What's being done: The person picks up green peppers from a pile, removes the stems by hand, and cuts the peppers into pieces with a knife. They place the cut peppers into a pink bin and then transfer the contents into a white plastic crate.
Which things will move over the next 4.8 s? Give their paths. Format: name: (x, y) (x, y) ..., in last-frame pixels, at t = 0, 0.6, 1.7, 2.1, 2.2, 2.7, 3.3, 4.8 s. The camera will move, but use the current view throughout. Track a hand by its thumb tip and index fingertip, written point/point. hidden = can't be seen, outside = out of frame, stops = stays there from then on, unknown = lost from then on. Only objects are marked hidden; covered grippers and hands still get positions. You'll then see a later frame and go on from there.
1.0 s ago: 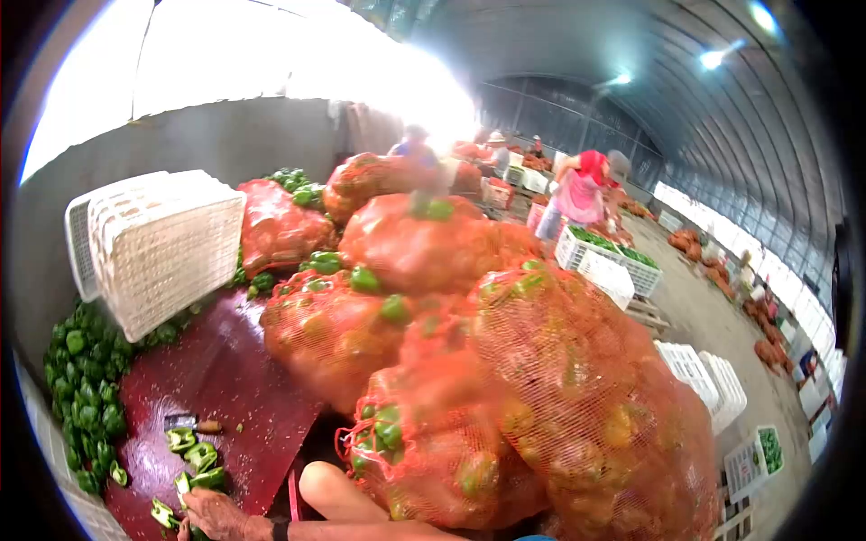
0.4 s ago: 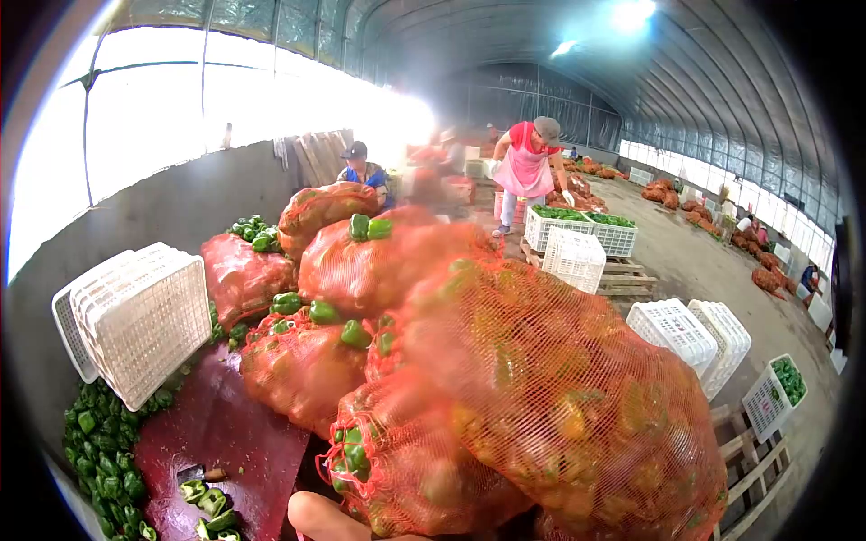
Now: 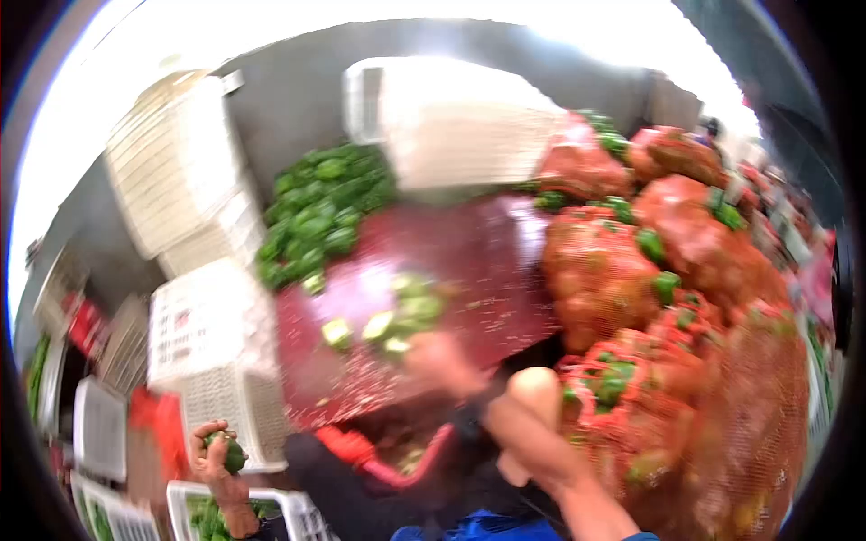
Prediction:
green pepper piece: (225, 450) outside hidden hidden hidden hidden hidden hidden
cut green pepper: (410, 326) (399, 326) (331, 441) (353, 457) (350, 456) (334, 440) (333, 426) hidden
left hand: (219, 439)/(216, 429) outside (311, 427)/(329, 416) (342, 429)/(352, 421) (341, 430)/(350, 421) (315, 438)/(337, 421) (324, 430)/(340, 413) (375, 441)/(371, 436)
right hand: (406, 351)/(410, 354) (407, 334)/(409, 328) (340, 440)/(330, 425) (357, 450)/(354, 436) (353, 447)/(352, 436) (342, 413)/(339, 418) (332, 439)/(332, 431) (383, 355)/(389, 346)

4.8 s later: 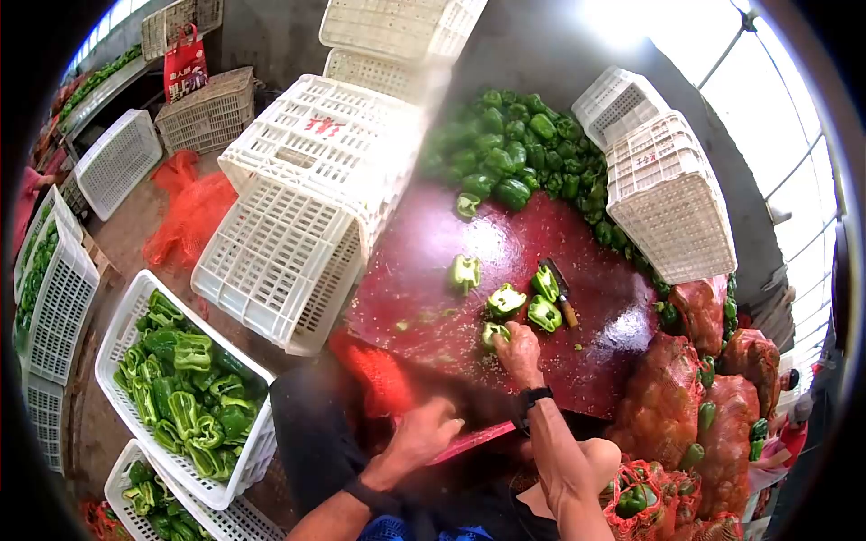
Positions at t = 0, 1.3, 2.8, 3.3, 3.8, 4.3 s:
cut green pepper: (494, 335) (422, 390) (406, 385) (527, 335) (518, 337) hidden
left hand: (456, 422)/(449, 411) (420, 384)/(428, 378) (402, 370)/(410, 363) (421, 375)/(429, 372) (457, 419)/(447, 413) (451, 426)/(448, 418)
right hand: (497, 334)/(507, 330) (434, 401)/(449, 395) (475, 401)/(469, 388) (523, 343)/(535, 329) (506, 340)/(518, 327) (400, 294)/(400, 284)

